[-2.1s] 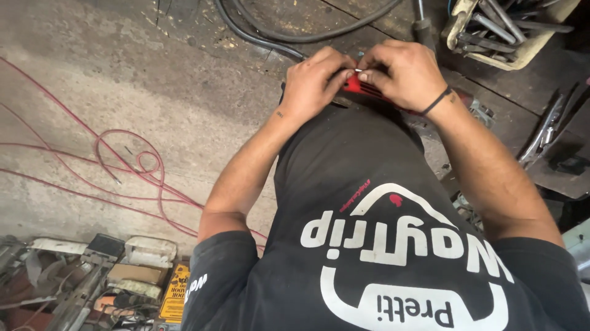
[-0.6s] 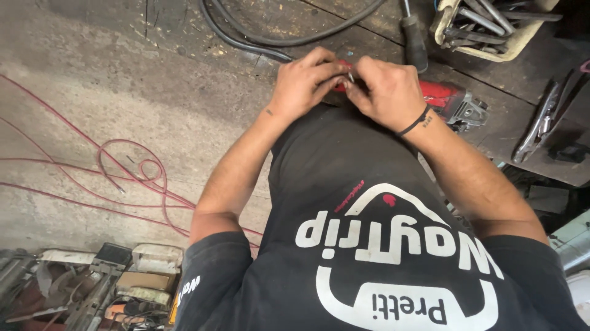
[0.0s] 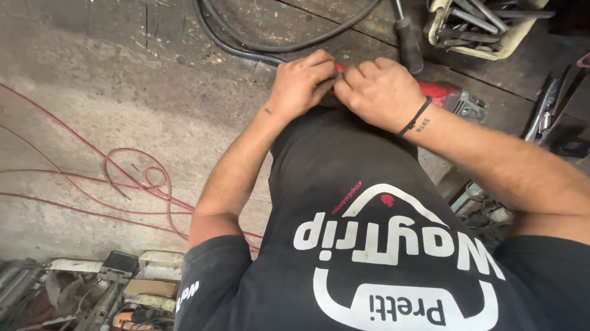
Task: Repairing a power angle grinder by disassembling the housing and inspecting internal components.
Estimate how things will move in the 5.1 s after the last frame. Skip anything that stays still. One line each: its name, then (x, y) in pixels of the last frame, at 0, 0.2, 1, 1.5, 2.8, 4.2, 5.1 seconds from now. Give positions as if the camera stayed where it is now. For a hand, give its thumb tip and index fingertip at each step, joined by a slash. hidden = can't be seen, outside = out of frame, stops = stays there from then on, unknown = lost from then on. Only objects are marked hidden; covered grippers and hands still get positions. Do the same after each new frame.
red angle grinder: (419, 94) (419, 92) (414, 93) (419, 91) (424, 91) (397, 99) (397, 99)
small silver hex key: hidden hidden hidden hidden hidden (340, 46) outside
bunch of long hex keys: (475, 21) (475, 21) (475, 21) (475, 21) (475, 21) (584, 25) outside
left hand: (334, 81)/(332, 78) (332, 81)/(333, 75) (332, 75)/(337, 68) (331, 74)/(335, 66) (330, 78)/(323, 74) (340, 58)/(335, 56) outside
right hand: (347, 85)/(351, 89) (349, 81)/(353, 88) (350, 76)/(354, 82) (346, 72)/(352, 76) (339, 67)/(344, 67) outside/(583, 11) (572, 24)/outside

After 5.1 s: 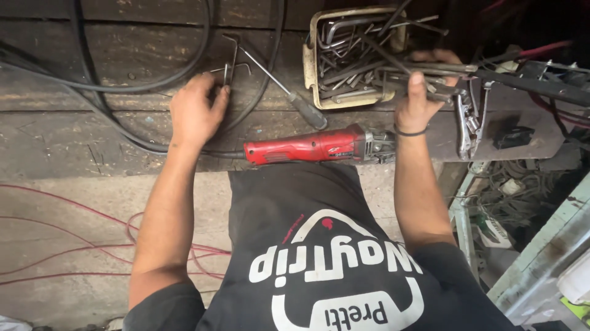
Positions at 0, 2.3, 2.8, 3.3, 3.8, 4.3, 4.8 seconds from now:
bunch of long hex keys: (438, 77) (429, 130) (428, 135) (420, 128) (416, 129) (420, 120) (406, 121)
thin hex key: hidden hidden hidden hidden hidden (320, 67) (343, 46)
large dark hex key: hidden hidden hidden (375, 69) (368, 91) stops
left hand: (225, 89)/(216, 87) (281, 13)/(271, 8) (358, 89)/(359, 38) (346, 90)/(362, 64) (342, 98)/(354, 93) (308, 75)/(317, 66) (332, 54)/(339, 43)
right hand: (417, 74)/(438, 57) (467, 118)/(451, 125) (452, 125)/(441, 133) (442, 119)/(433, 126) (443, 120)/(432, 128) (447, 107)/(436, 115) (425, 107)/(417, 115)

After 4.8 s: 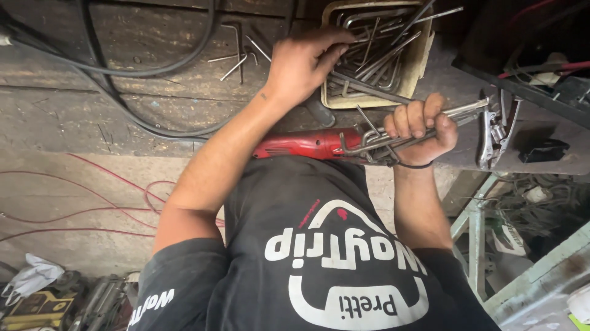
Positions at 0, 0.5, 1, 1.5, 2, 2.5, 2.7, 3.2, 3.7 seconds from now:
red angle grinder: (318, 144) (318, 144) (318, 144) (318, 144) (318, 144) (339, 153) (335, 154) (335, 155) (339, 143)
bunch of long hex keys: (417, 130) (416, 131) (429, 34) (380, 65) stops
thin hex key: (356, 41) (335, 80) (277, 121) (236, 156) (256, 155) (264, 148) (260, 152) hidden hidden
left hand: (343, 49)/(351, 37) (342, 79)/(342, 77) (272, 123)/(264, 108) (232, 163)/(226, 157) (250, 158)/(248, 153) (247, 157)/(248, 139) (246, 159)/(246, 142) (247, 156)/(253, 143) (256, 147)/(258, 139)
right hand: (438, 119)/(430, 126) (439, 119)/(432, 129) (446, 1)/(435, 16) (403, 94)/(430, 84) (262, 155)/(269, 151) (273, 148)/(281, 150) (264, 153)/(278, 155) (268, 148)/(280, 143) (262, 148)/(264, 144)

